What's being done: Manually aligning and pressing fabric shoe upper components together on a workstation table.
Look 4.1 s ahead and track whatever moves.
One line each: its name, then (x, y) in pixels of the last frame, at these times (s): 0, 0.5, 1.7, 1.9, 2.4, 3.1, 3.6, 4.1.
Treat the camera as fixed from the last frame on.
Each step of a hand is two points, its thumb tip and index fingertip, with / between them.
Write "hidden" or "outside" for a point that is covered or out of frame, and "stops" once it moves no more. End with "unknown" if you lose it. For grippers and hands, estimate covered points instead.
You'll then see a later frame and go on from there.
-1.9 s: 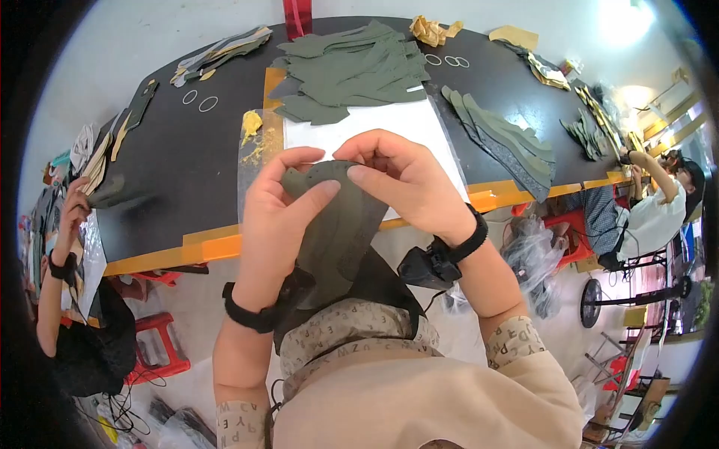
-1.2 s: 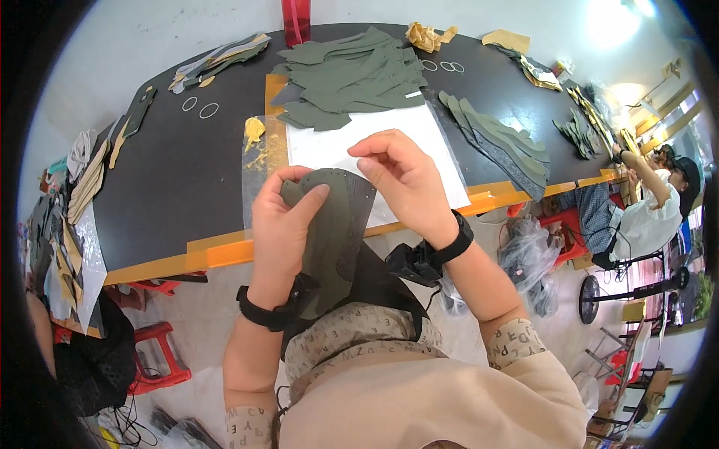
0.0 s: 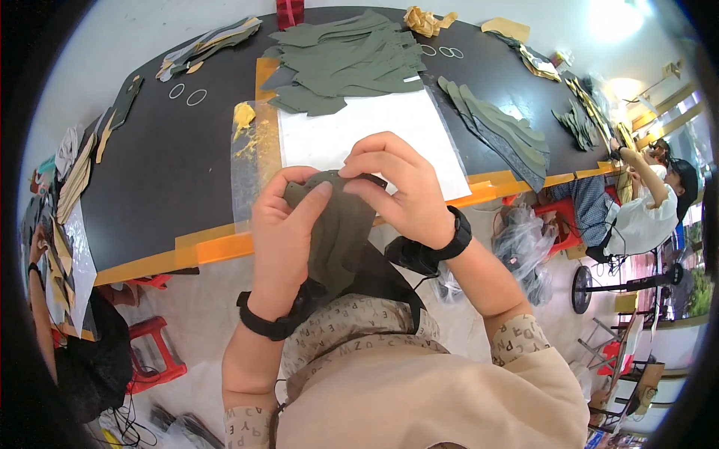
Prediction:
layered green and gray shoe upper: (335, 233) (334, 232) (349, 240) (349, 246) (346, 246) (350, 249) (352, 233) (336, 184)
left hand: (324, 186)/(320, 175) (326, 189)/(321, 181) (340, 201)/(334, 189) (341, 200)/(335, 188) (341, 196)/(335, 185) (341, 198)/(336, 191) (349, 214)/(311, 157) (298, 220)/(263, 172)
right hand: (353, 188)/(351, 174) (361, 213)/(359, 210) (364, 189)/(364, 175) (361, 186)/(362, 173) (355, 180)/(358, 169) (357, 182)/(354, 166) (365, 177)/(361, 171) (378, 157)/(374, 148)

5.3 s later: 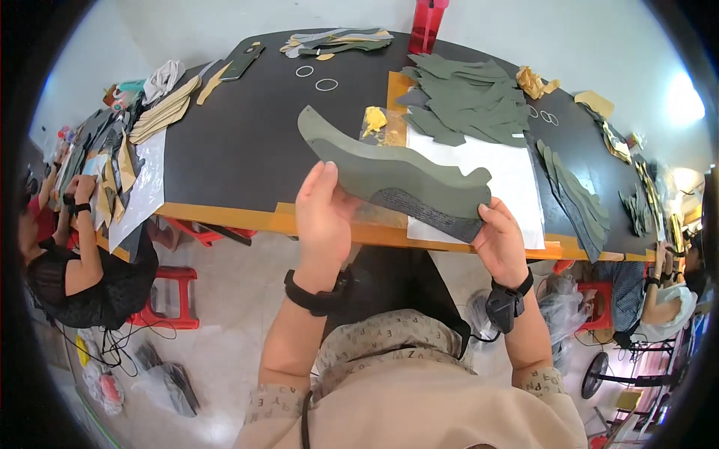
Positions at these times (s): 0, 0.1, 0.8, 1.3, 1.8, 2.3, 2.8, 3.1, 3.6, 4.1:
layered green and gray shoe upper: (399, 183) (397, 183) (369, 167) (199, 146) (218, 142) stops
gray mesh shoe panel with green trim: hidden hidden hidden hidden (569, 193) (559, 189) (565, 196) (576, 209) (598, 217) (565, 237)
left hand: (331, 166)/(347, 156) (325, 166)/(342, 159) (356, 182)/(338, 164) (188, 158)/(191, 146) (216, 162)/(225, 150) (351, 201)/(358, 193) (359, 231)/(366, 215) (372, 229)/(378, 222) (382, 240)/(390, 233) (495, 286)/(510, 241)
right hand: (483, 206)/(479, 197) (481, 206)/(477, 199) (455, 198)/(451, 184) (423, 227)/(417, 223) (581, 217)/(583, 211) (570, 215)/(578, 205) (581, 220)/(584, 209) (591, 221)/(598, 214) (609, 231)/(614, 225) (595, 250)/(598, 245)

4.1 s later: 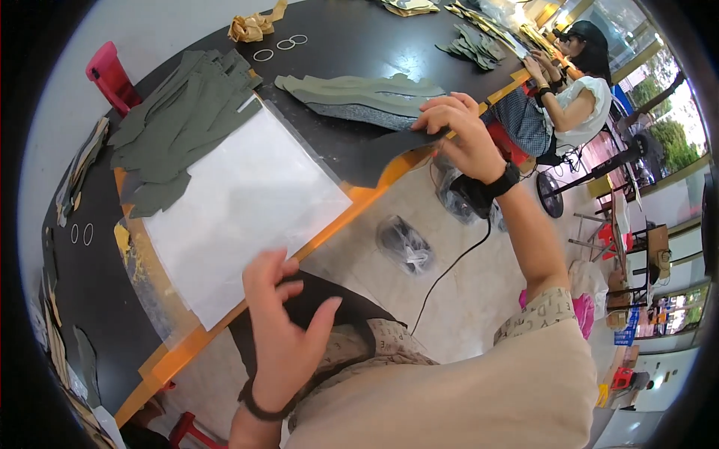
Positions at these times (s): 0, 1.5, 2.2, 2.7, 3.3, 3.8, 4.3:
gray mesh shoe panel with green trim: (388, 152) (242, 241) (246, 239) (245, 227) (245, 227) (245, 227) (235, 233)
dark green wavy overlay strip: hidden hidden (218, 135) (208, 259) (261, 227) (261, 235) (263, 229)
left hand: (323, 302)/(290, 255) (180, 321)/(170, 305) (184, 300)/(156, 277) (268, 296)/(255, 276) (230, 299)/(222, 280) (288, 253)/(287, 233) (284, 231)/(284, 216)
right hand: (437, 138)/(433, 133) (378, 132)/(362, 121) (271, 111)/(264, 102) (293, 235)/(287, 224) (309, 166)/(287, 155) (322, 193)/(301, 182) (322, 199)/(304, 189)

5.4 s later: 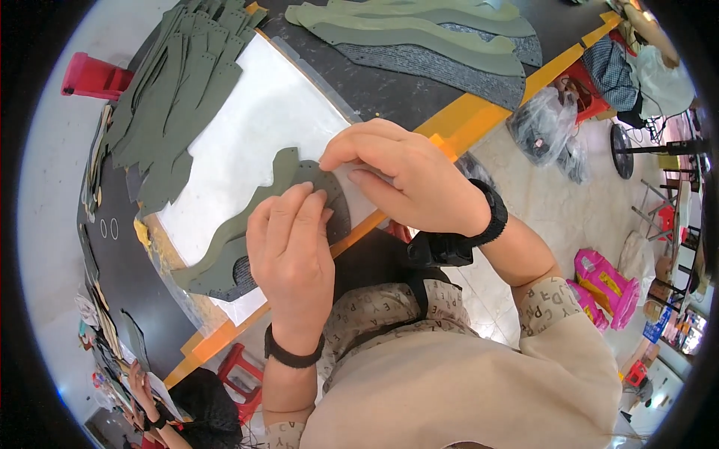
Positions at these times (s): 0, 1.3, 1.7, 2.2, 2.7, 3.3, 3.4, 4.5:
gray mesh shoe panel with green trim: (247, 222) (252, 229) (253, 234) (250, 242) (264, 227) (260, 237) (261, 236) (256, 243)
dark green wavy overlay strip: (270, 222) (256, 234) (256, 235) (248, 233) (263, 224) (253, 235) (255, 233) (256, 239)
left hand: (314, 213)/(316, 196) (329, 209)/(320, 192) (325, 207)/(320, 194) (331, 209)/(323, 188) (253, 260)/(224, 242) (204, 281)/(198, 270) (204, 281)/(201, 272) (218, 287)/(212, 282)

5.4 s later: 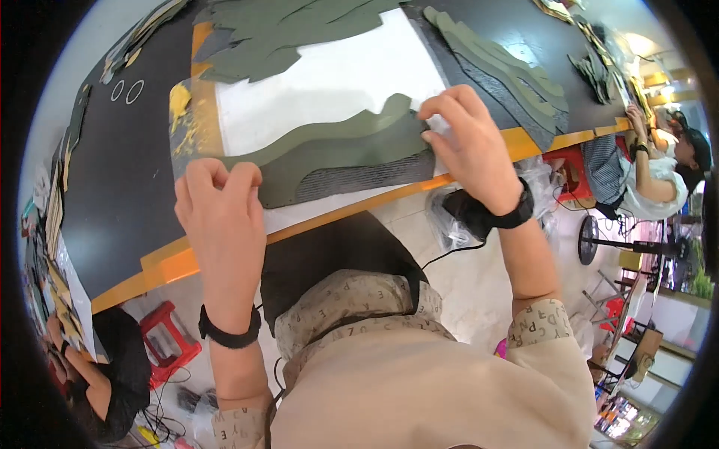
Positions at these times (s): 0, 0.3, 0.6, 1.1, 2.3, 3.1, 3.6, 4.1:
gray mesh shoe panel with green trim: (331, 157) (331, 152) (319, 153) (318, 149) (319, 124) (245, 136) (78, 220) (74, 219)
dark green wavy overlay strip: (335, 153) (335, 149) (323, 150) (320, 147) (315, 117) (243, 132) (79, 218) (74, 219)
left hand: (241, 194)/(247, 182) (266, 199)/(273, 184) (342, 214)/(334, 162) (351, 215)/(333, 165) (282, 177)/(252, 142) (170, 181)/(177, 172) (80, 281)/(75, 271) (79, 280)/(78, 253)
right hand: (433, 133)/(429, 122) (425, 148)/(409, 145) (411, 164)/(389, 150) (412, 170)/(368, 153) (353, 162)/(349, 129) (346, 131)/(346, 77) (277, 180)/(249, 160) (517, 98)/(513, 88)

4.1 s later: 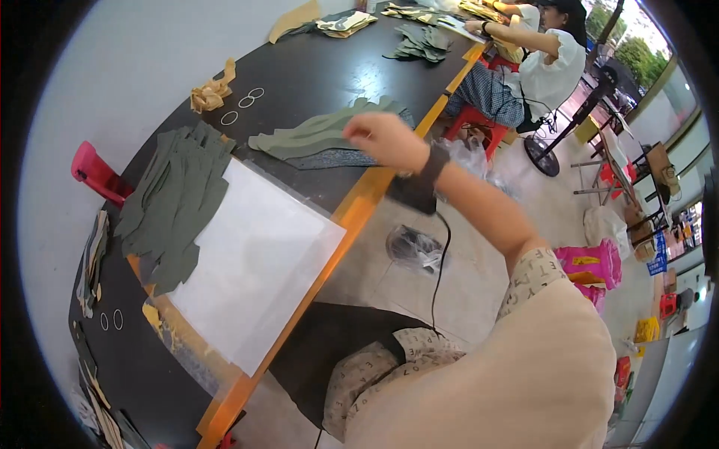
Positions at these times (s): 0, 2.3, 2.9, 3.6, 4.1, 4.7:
gray mesh shoe panel with green trim: (326, 140) (270, 298) (247, 310) (247, 310) (248, 307) (241, 307)
dark green wavy overlay strip: hidden hidden (199, 217) (229, 328) (261, 303) (258, 295)
left hand: outside (219, 335)/(195, 321) (225, 391)/(184, 391) (271, 328)/(261, 308) (279, 311)/(265, 288) (288, 287)/(281, 275)
right hand: (347, 146)/(341, 141) (346, 122)/(325, 104) (233, 188)/(229, 172) (293, 294)/(281, 284) (329, 303)/(320, 284) (322, 295)/(317, 278)

